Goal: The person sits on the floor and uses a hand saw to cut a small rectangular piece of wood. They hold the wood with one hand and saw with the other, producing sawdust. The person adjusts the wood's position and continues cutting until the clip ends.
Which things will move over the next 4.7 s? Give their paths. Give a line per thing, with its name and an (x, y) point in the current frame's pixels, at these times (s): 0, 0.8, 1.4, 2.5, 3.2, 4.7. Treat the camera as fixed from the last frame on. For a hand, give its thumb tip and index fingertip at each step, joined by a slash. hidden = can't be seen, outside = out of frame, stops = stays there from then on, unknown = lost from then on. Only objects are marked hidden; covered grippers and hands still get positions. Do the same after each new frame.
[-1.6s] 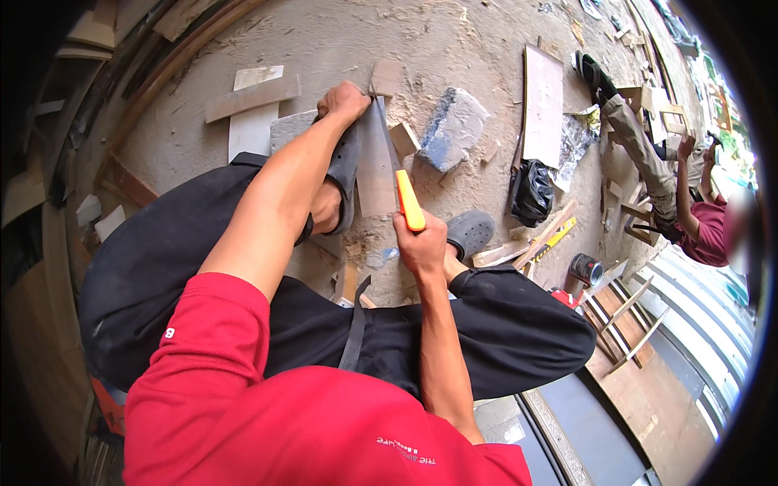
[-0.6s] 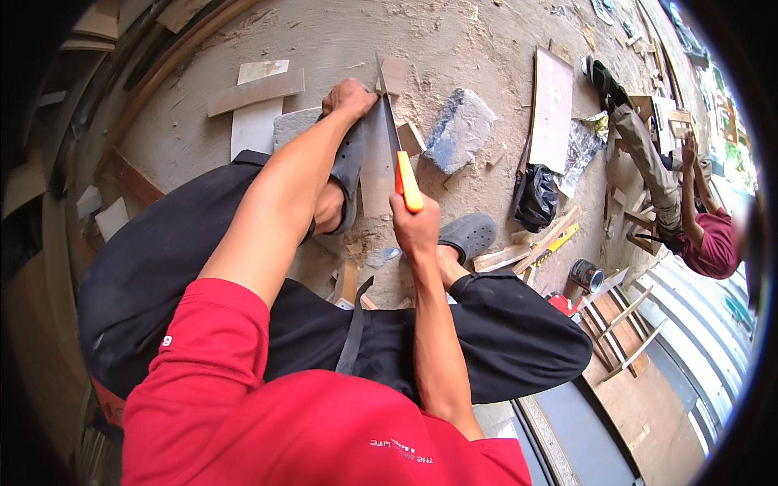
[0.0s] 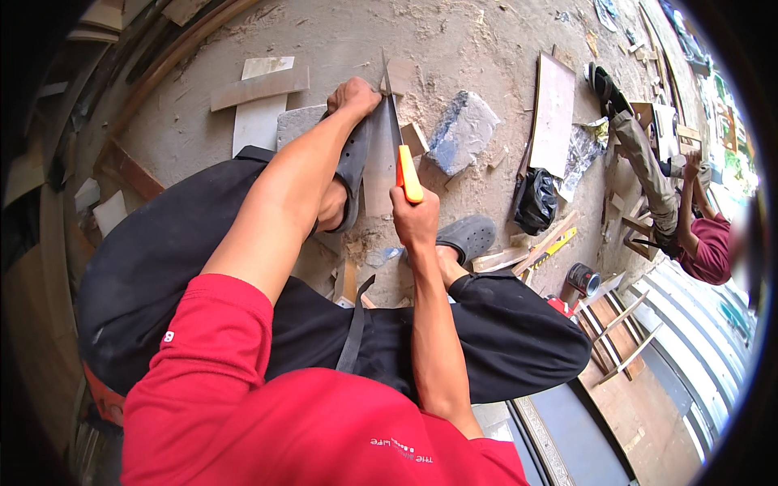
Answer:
hand saw with yellow-orange handle: (401, 145) (402, 165) (406, 156) (404, 142) (404, 144) (396, 186)
left hand: (375, 101)/(368, 100) (370, 103)/(365, 98) (370, 148)/(369, 100) (375, 123)/(370, 108) (375, 118)/(370, 108) (370, 111)/(364, 103)
right hand: (397, 197)/(402, 208) (398, 205)/(403, 217) (401, 203)/(405, 216) (401, 195)/(407, 208) (403, 198)/(406, 210) (390, 230)/(395, 241)

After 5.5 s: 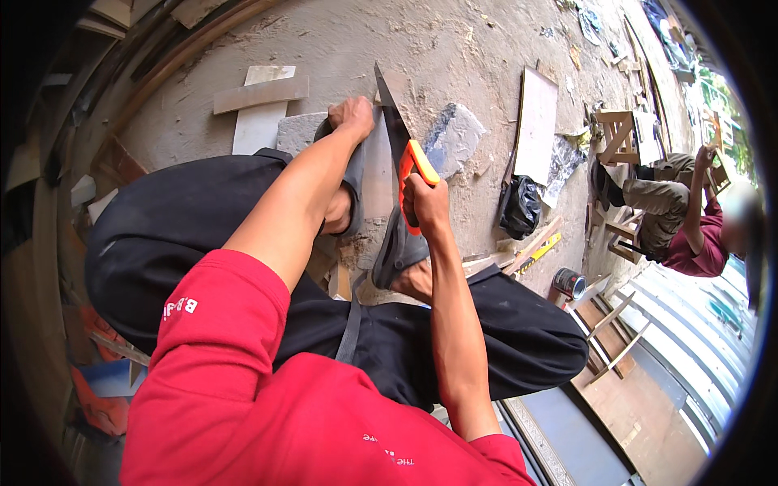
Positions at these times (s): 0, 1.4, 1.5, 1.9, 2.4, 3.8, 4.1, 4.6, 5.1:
hand saw with yellow-orange handle: (405, 145) (405, 151) (403, 177) (390, 149) (402, 152) (405, 175) (403, 186) (405, 141) (398, 171)
left hand: (364, 119)/(364, 115) (378, 110)/(368, 110) (375, 112)/(365, 112) (370, 95)/(356, 101) (373, 118)/(362, 110) (367, 153)/(364, 125) (367, 141)/(364, 118) stops
right hand: (409, 176)/(412, 190) (396, 201)/(399, 216) (397, 217)/(399, 233) (382, 188)/(385, 202) (399, 194)/(400, 210) (398, 216)/(399, 228) (394, 220)/(395, 234) (398, 188)/(398, 204) (389, 209)/(390, 221)

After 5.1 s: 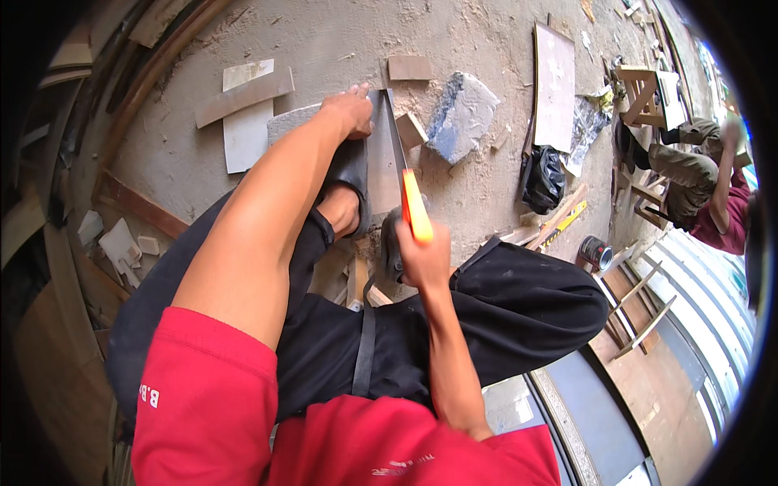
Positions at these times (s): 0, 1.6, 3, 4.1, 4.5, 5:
hand saw with yellow-orange handle: (405, 169) (412, 171) (407, 138) (407, 154) (410, 149) (414, 192)
left hand: (370, 128)/(364, 105) (368, 92)/(357, 92) (364, 84)/(348, 93) (367, 115)/(355, 92) (365, 121)/(352, 91) (369, 121)/(358, 98)
right hand: (398, 214)/(401, 224) (409, 218)/(412, 234) (407, 191)/(411, 207) (396, 204)/(402, 213) (403, 201)/(407, 214) (408, 228)/(409, 238)

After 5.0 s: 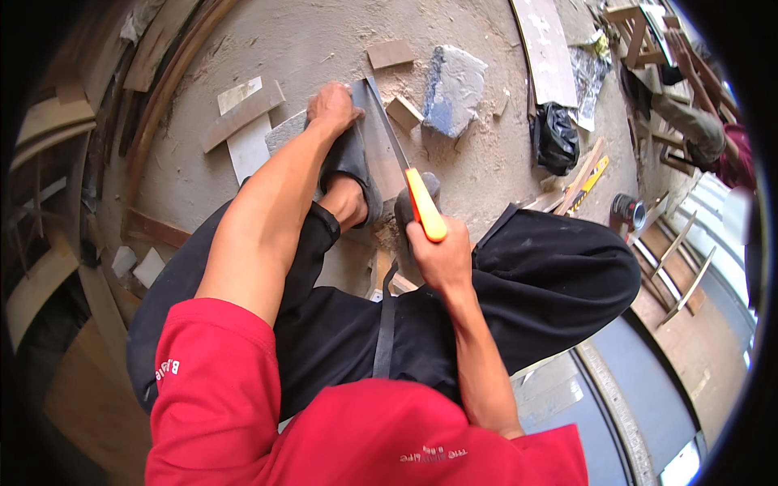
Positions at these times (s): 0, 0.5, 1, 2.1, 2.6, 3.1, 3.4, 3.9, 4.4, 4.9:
hand saw with yellow-orange handle: (407, 169) (396, 122) (396, 152) (406, 182) (393, 128) (402, 158) (402, 157) (401, 131) (394, 125) (396, 132)
left hand: (362, 113)/(348, 93) (363, 98)/(355, 93) (360, 92)/(354, 91) stops
right hand: (407, 205)/(413, 217) (401, 179)/(407, 195) (399, 199)/(406, 210) (400, 214)/(408, 221) (395, 187)/(402, 195) (402, 194)/(408, 202) (402, 189)/(407, 199) (400, 178)/(407, 187) (395, 165)/(402, 174) (397, 176)/(404, 184)

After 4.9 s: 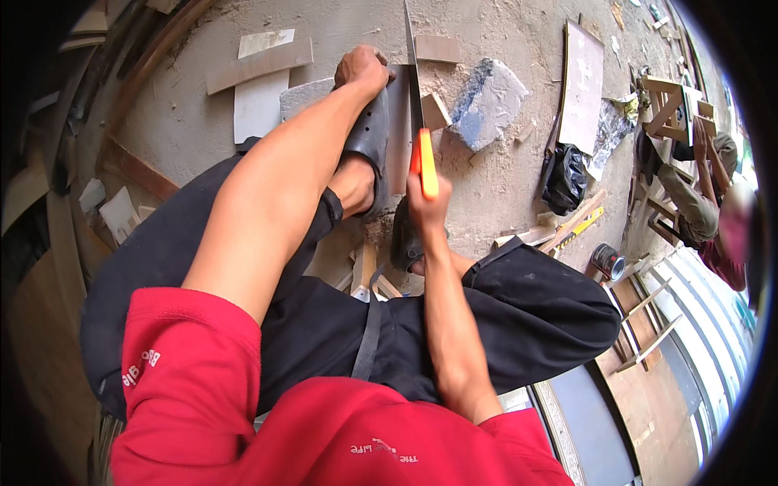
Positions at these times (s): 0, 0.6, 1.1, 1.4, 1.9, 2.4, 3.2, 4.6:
hand saw with yellow-orange handle: (422, 128) (423, 123) (426, 127) (427, 134) (423, 166) (425, 132) (418, 195) (438, 119)
right hand: (411, 173)/(414, 183) (412, 174)/(416, 185) (414, 174)/(416, 184) (416, 180)/(418, 190) (414, 196)/(415, 204) (414, 186)/(416, 196) (411, 220)/(412, 228) (429, 172)/(424, 189)

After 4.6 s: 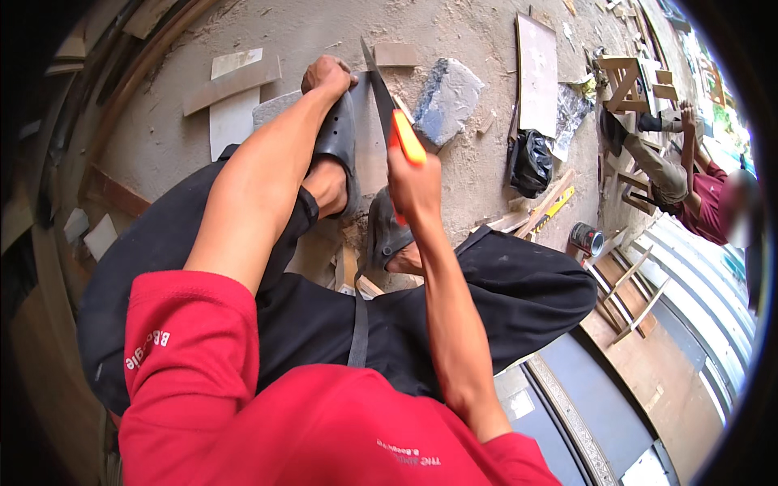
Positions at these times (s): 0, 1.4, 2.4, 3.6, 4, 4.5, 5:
hand saw with yellow-orange handle: (393, 115) (385, 136) (386, 161) (383, 148) (376, 130) (393, 192) (376, 129)
left hand: (353, 83)/(345, 76) (347, 80)/(341, 75) (345, 82)/(339, 77) (336, 79)/(325, 72) (335, 80)/(324, 73) (333, 83)/(321, 77) (341, 79)/(330, 72)
right hand: (391, 164)/(389, 181) (385, 193)/(389, 206) (387, 208)/(385, 216) (376, 199)/(376, 200) (372, 183)/(376, 186) (387, 226)/(387, 227) (369, 182)/(376, 189)

